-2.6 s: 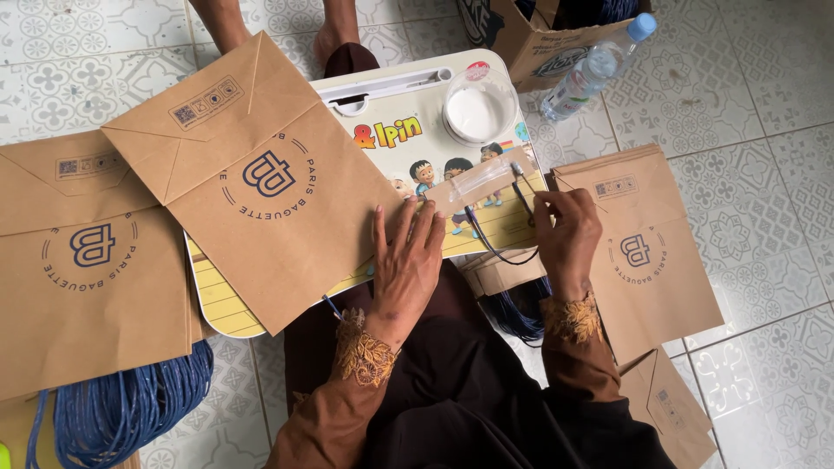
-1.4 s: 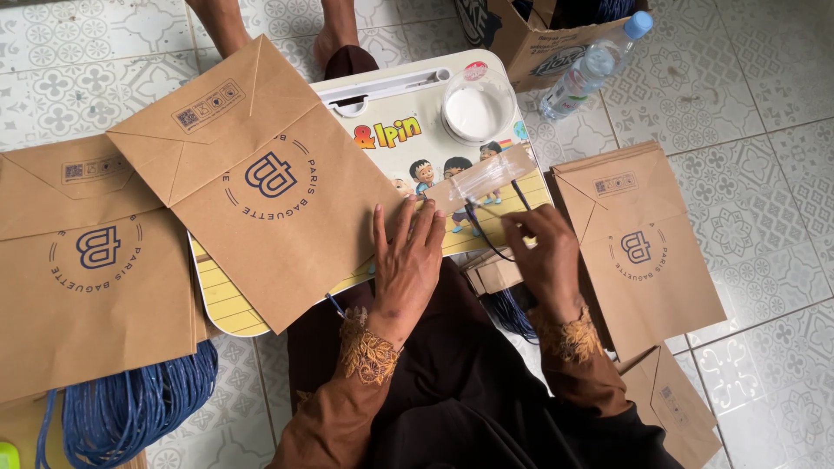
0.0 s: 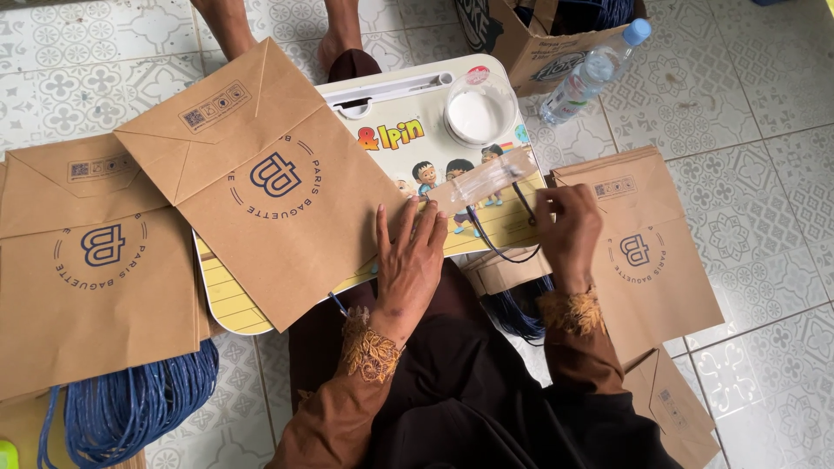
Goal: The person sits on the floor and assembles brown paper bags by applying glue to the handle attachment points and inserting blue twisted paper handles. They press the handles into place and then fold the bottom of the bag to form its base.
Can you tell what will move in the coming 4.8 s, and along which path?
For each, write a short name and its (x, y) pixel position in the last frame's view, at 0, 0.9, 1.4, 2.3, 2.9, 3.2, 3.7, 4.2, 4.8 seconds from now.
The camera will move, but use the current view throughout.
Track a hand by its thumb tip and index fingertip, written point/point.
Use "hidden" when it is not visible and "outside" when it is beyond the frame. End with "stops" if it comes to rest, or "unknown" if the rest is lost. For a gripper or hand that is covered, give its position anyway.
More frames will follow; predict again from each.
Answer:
thin glue brush: (524, 185) (493, 185) (451, 210) (462, 206) (458, 210) (472, 207) (465, 212) (475, 213) (516, 172)
right hand: (539, 197)/(540, 198) (505, 203)/(506, 200) (469, 220)/(469, 220) (484, 215)/(487, 215) (477, 220)/(479, 222) (495, 218)/(497, 217) (489, 221)/(491, 220) (494, 224)/(498, 221) (535, 185)/(537, 189)

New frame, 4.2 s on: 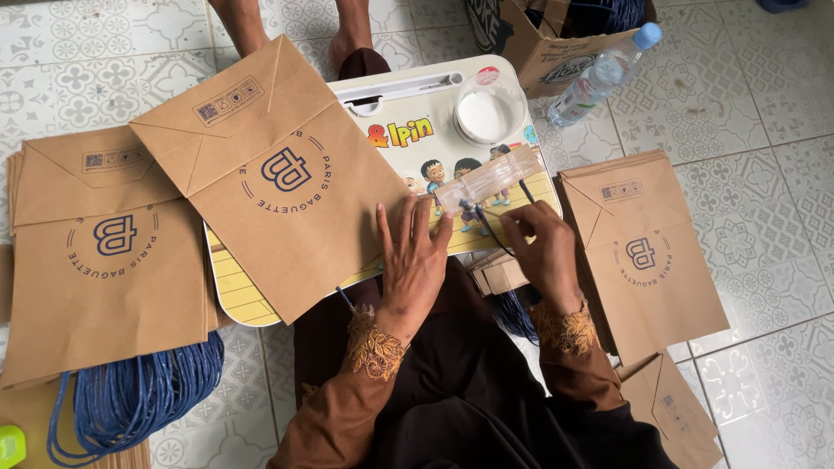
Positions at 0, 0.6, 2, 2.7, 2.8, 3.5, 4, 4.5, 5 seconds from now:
thin glue brush: (482, 211) (524, 172) (505, 126) stops
blue twisted handle with brown paper strip: (489, 180) (489, 180) (499, 184) (462, 246) (416, 273) (351, 266) stops
left hand: (444, 238)/(447, 221) (444, 239)/(447, 220) (345, 283)/(327, 237) (308, 261)/(307, 263) (311, 259)/(315, 257) (317, 265)/(323, 249) (321, 268)/(327, 250) (313, 293)/(333, 273) (317, 296)/(336, 276)
right hand: (501, 223)/(504, 220) (542, 186)/(545, 189) (542, 205)/(549, 202) (520, 263)/(526, 266) (475, 278)/(481, 279) (397, 267)/(402, 267) (392, 268)/(396, 265) stops

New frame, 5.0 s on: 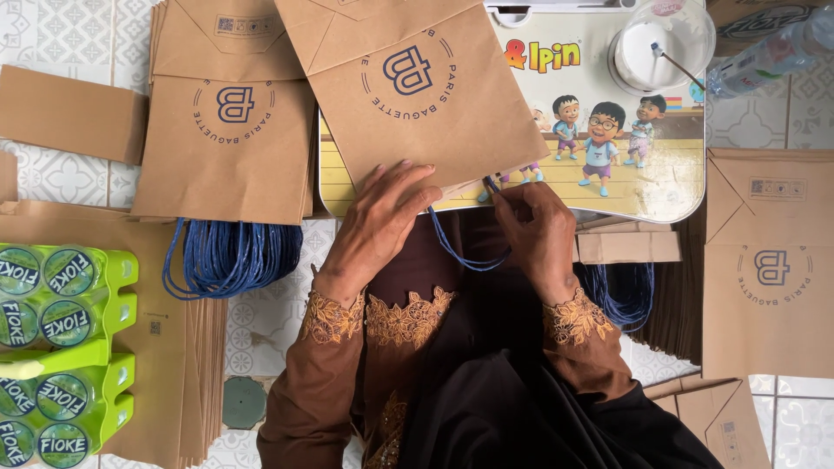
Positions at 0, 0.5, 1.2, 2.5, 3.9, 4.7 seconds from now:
blue twisted handle with brown paper strip: (461, 189) (462, 190) (462, 195) hidden (441, 143) (449, 145)
left hand: (414, 210)/(440, 194) (413, 209)/(441, 193) (414, 206)/(438, 171) (425, 220)/(449, 168) (395, 159)/(387, 171) (432, 140)/(443, 140)
right hand: (498, 201)/(500, 197) (495, 203)/(499, 198) (496, 204)/(500, 198) (472, 196)/(458, 167) (475, 125)/(475, 119) (445, 137)/(449, 135)

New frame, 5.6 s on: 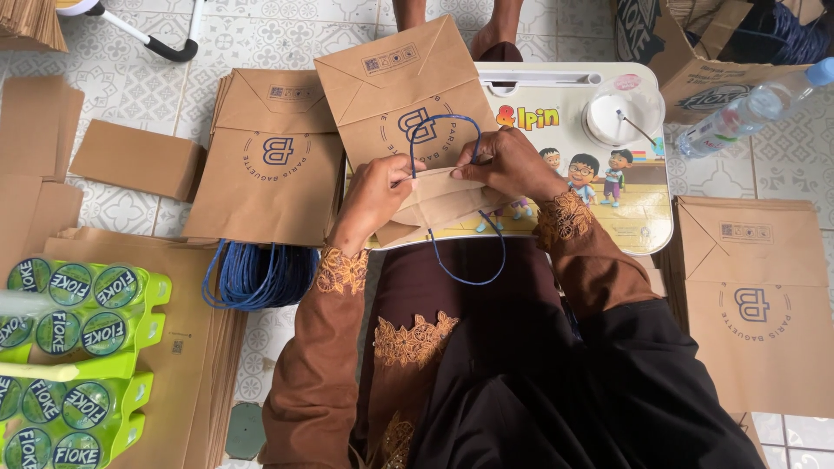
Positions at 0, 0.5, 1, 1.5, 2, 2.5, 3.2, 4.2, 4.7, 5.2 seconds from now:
brown paper bag with blue logo: (414, 121) (414, 121) (414, 121) (414, 123) (414, 124) (413, 125) (413, 125) (427, 141) (437, 145) (432, 152)
left hand: (412, 182)/(425, 168) (405, 182)/(417, 172) (397, 191)/(399, 199) (395, 208)/(412, 202) (401, 226)/(418, 207) (428, 244)/(422, 206) (462, 240)/(454, 190) (399, 240)/(375, 217) (404, 244)/(384, 222) (386, 255)/(368, 236)
right hand: (454, 173)/(456, 169) (473, 182)/(474, 161) (476, 171)/(477, 159) (490, 184)/(485, 178) (490, 205)/(470, 192) (489, 219)/(472, 203) (458, 233)/(454, 192) (517, 196)/(539, 158) (526, 209)/(548, 175) (527, 220)/(544, 190)

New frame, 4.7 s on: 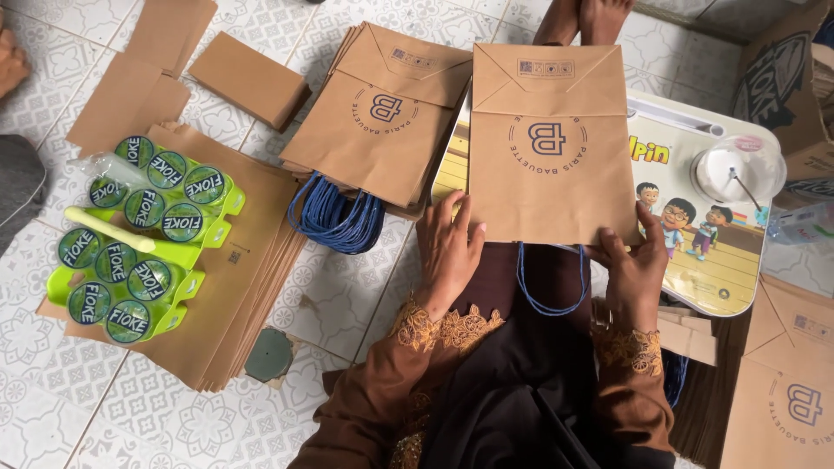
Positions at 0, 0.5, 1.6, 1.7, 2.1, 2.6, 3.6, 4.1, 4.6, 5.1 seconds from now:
brown paper bag with blue logo: (550, 143) (544, 148) (542, 133) (538, 118) (419, 49) (373, 108) (383, 107) (408, 126) stops
brown paper bag with blue logo: (792, 397) (792, 397) (792, 397) (792, 397) (792, 397) (792, 397) (792, 397) (792, 397) (792, 397) (806, 378)
left hand: (482, 226)/(470, 200) (464, 231)/(451, 209) (454, 216)/(450, 185) (441, 203)/(436, 172) (286, 132)/(288, 99) (273, 151)/(277, 139) (302, 148)/(285, 132) (451, 175)/(459, 131) (713, 411)/(724, 390) (746, 448)/(739, 392)
right hand: (610, 231)/(641, 207) (606, 243)/(631, 219) (596, 229)/(620, 205) (585, 221)/(613, 194) (469, 175)/(500, 132) (391, 191)/(421, 159) (402, 201)/(430, 168) (570, 235)/(605, 194) outside outside

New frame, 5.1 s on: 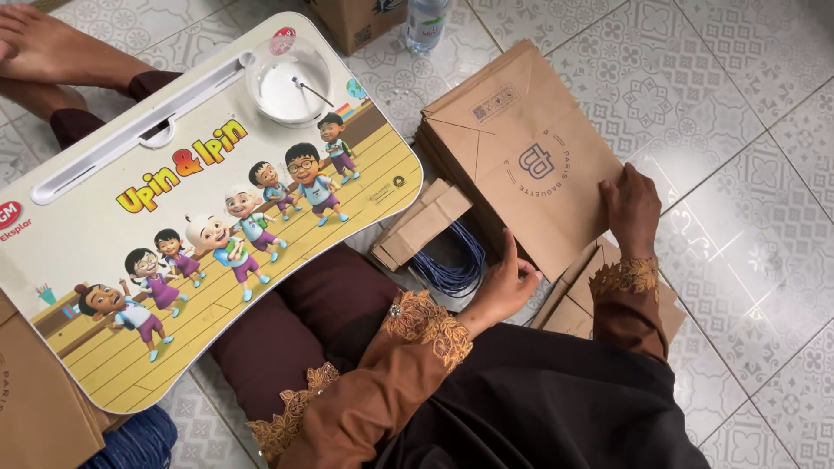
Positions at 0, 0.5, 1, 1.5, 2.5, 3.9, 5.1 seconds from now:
brown paper bag with blue logo: (534, 159) (530, 171) (572, 106) (27, 284) (96, 275) stops
blue twisted handle with brown paper strip: hidden hidden hidden hidden (403, 254) (413, 240) (252, 227)
left hand: (535, 277)/(503, 234) (524, 274)/(506, 238) (499, 257)/(481, 205) outside (386, 302)/(376, 270) (393, 286)/(370, 258) (247, 306)/(193, 259)
right hand: (605, 178)/(628, 166) (621, 195)/(624, 187) (684, 176)/(709, 181) (215, 279)/(219, 254) (431, 253)/(428, 236) (447, 250)/(453, 243) (294, 271)/(284, 259)

